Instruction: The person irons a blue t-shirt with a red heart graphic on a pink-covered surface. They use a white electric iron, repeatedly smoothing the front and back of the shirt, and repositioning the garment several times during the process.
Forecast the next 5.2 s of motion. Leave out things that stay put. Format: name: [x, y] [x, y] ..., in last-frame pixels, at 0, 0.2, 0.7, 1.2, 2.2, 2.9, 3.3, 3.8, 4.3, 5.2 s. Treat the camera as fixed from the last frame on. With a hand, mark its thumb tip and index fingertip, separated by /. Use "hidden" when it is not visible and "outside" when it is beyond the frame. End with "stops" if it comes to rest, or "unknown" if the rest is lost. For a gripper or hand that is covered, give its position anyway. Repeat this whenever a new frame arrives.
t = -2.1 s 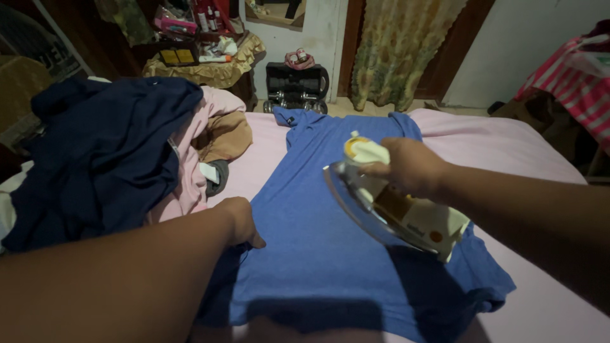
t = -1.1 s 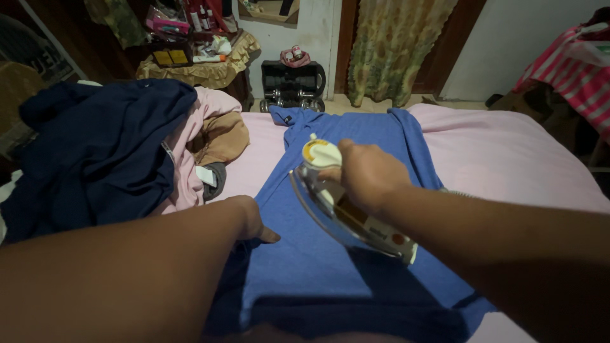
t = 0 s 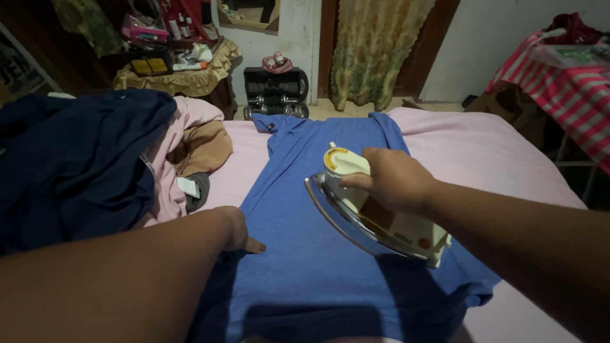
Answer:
white electric iron: [376, 210] [378, 204] [390, 187] [395, 194] [393, 219] [408, 202] [409, 198] [413, 199] [412, 213] [398, 226]
left hand: [261, 250]/[230, 234] [262, 251]/[231, 231] [261, 251]/[229, 230] [261, 253]/[228, 235] [314, 256]/[289, 192] [301, 265]/[286, 189] [301, 263]/[285, 189] [300, 263]/[287, 188] [300, 263]/[286, 189] [304, 267]/[279, 192]
right hand: [342, 183]/[364, 175] [342, 167]/[368, 165] [369, 132]/[397, 150] [361, 150]/[387, 163] [354, 190]/[386, 186] [371, 159]/[403, 161] [376, 152]/[404, 159] [380, 146]/[402, 164] [376, 163]/[402, 181] [358, 206]/[366, 200]

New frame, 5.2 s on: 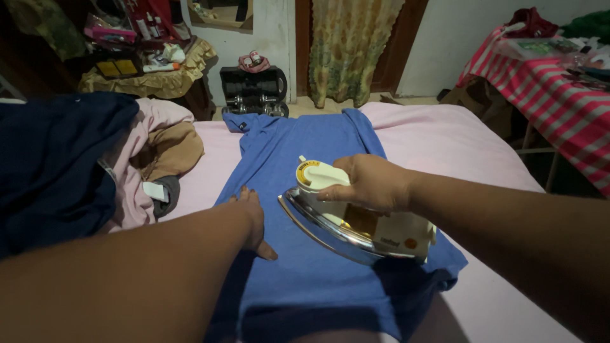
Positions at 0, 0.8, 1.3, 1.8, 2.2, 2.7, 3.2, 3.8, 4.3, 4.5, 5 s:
white electric iron: [357, 214] [348, 215] [369, 207] [426, 189] [376, 184] [339, 183] [316, 182] [330, 181] [323, 193] [312, 194] [276, 207]
left hand: [275, 261]/[249, 189] [276, 261]/[249, 190] [275, 261]/[250, 190] [272, 261]/[247, 189] [269, 260]/[247, 188] [269, 259]/[247, 187] [265, 261]/[248, 191] [266, 261]/[243, 187] [253, 197]/[237, 186] [228, 191]/[220, 196] [209, 181]/[207, 188]
right hand: [318, 197]/[328, 191] [312, 181]/[342, 174] [334, 160]/[368, 161] [395, 149]/[426, 152] [342, 163]/[357, 153] [307, 153]/[333, 147] [284, 168]/[303, 158] [298, 144]/[326, 141] [292, 177]/[308, 167] [279, 173]/[301, 165] [246, 192]/[258, 185]

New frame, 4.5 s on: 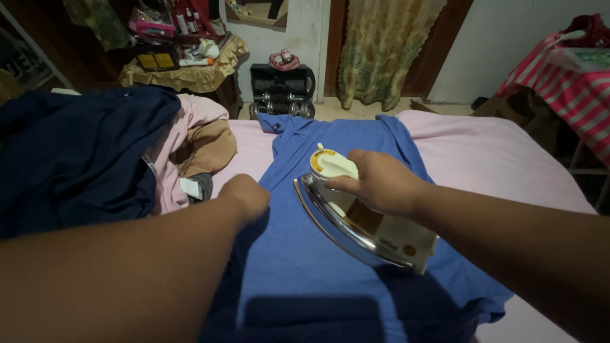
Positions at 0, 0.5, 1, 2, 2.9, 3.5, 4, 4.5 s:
white electric iron: [364, 212] [330, 224] [324, 239] [466, 203] [519, 188] stops
blue t-shirt: [319, 248] [319, 248] [319, 292] [366, 235] [372, 224] [362, 224] [347, 242] [346, 248]
left hand: [265, 195]/[256, 199] [249, 184]/[245, 190] [252, 179]/[250, 193] [273, 185]/[271, 183] [291, 162]/[275, 167] [246, 165]/[247, 167] [276, 201]/[259, 215] [263, 209]/[251, 217]
right hand: [326, 185]/[347, 176] [293, 202]/[302, 194] [286, 226]/[312, 200] [432, 157]/[465, 154] [455, 166]/[465, 153] [436, 186]/[430, 186] [449, 290]/[458, 286] [440, 247]/[450, 252]

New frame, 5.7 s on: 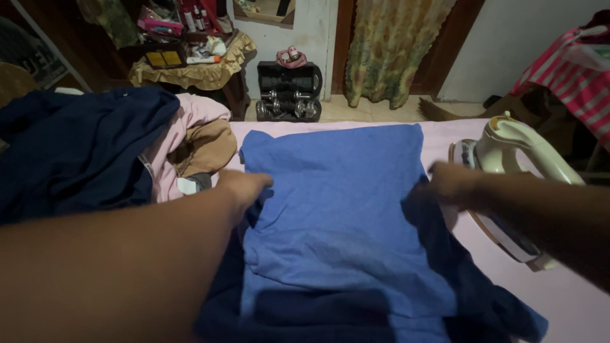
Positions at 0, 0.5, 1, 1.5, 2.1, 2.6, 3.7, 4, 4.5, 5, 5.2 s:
white electric iron: [510, 186] [510, 186] [510, 186] [522, 196] [524, 199] [419, 212] [379, 213] [374, 224] [364, 210] [336, 215] [332, 212]
blue t-shirt: [343, 233] [347, 251] [350, 264] [333, 270] stops
left hand: [274, 178]/[262, 183] [276, 260]/[263, 263] [264, 253]/[249, 242] [276, 251]/[275, 210] [277, 241]/[259, 237] [264, 264]/[248, 231] [260, 269]/[238, 205] [257, 263]/[236, 217] [257, 258]/[232, 167] [254, 255]/[225, 170] [254, 256]/[227, 168]
right hand: [412, 192]/[425, 187] [436, 263]/[448, 259] [483, 236]/[508, 230] [510, 176]/[535, 177] [510, 153]/[522, 174] [390, 182]/[408, 171] [340, 208]/[348, 183] [337, 227]/[360, 195] [325, 203]/[341, 181] [299, 210]/[323, 182] [291, 199]/[316, 171]

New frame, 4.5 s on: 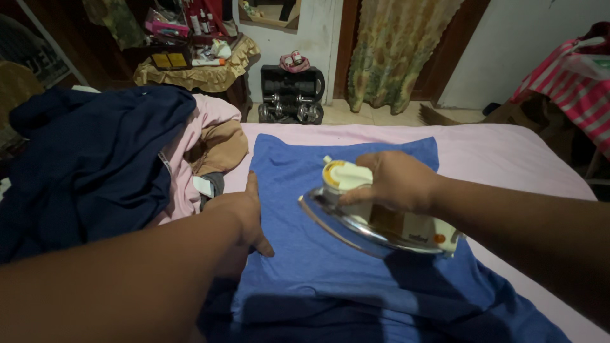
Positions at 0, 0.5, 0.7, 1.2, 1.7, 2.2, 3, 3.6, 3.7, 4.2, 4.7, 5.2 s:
white electric iron: [376, 212] [351, 216] [346, 213] [338, 220] [381, 218] [393, 215] [379, 198] [370, 176] [369, 176] [356, 186] [352, 203] [345, 195]
left hand: [268, 257]/[244, 169] [265, 254]/[237, 172] [265, 255]/[239, 169] [265, 254]/[237, 171] [265, 255]/[241, 173] [285, 182]/[252, 173] [287, 134]/[275, 149] [277, 164]/[262, 157] [279, 172]/[274, 177] [272, 209]/[259, 216] [262, 213]/[238, 214] [268, 205]/[240, 167]
right hand: [337, 204]/[351, 183] [312, 210]/[334, 185] [304, 200]/[327, 174] [301, 217]/[323, 187] [337, 180]/[373, 177] [354, 203]/[374, 186] [345, 192]/[367, 169] [334, 144]/[365, 139] [332, 145]/[364, 141] [321, 183]/[331, 167] [315, 202]/[331, 183] [307, 177]/[335, 160]

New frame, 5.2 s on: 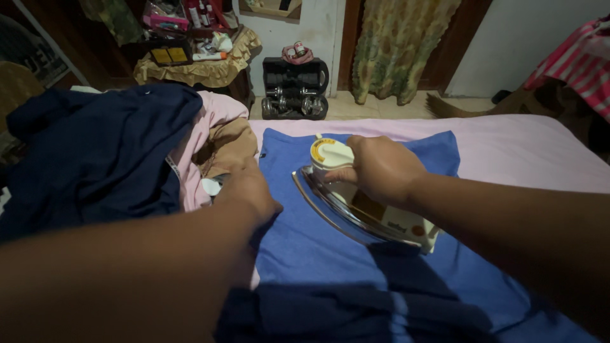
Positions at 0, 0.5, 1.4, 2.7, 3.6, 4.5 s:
white electric iron: [364, 198] [351, 184] [370, 174] [442, 226] stops
blue t-shirt: [357, 252] [357, 252] [357, 252] [357, 252] [376, 253] [371, 251]
left hand: [281, 208]/[250, 169] [286, 218]/[258, 194] [283, 217]/[252, 192] [343, 224]/[314, 206] [344, 228]/[313, 207] [338, 248]/[311, 192]
right hand: [324, 181]/[353, 161] [311, 163]/[341, 148] [330, 140]/[362, 138] [416, 151]/[440, 181] [479, 231]/[480, 236] [419, 147]/[433, 180]

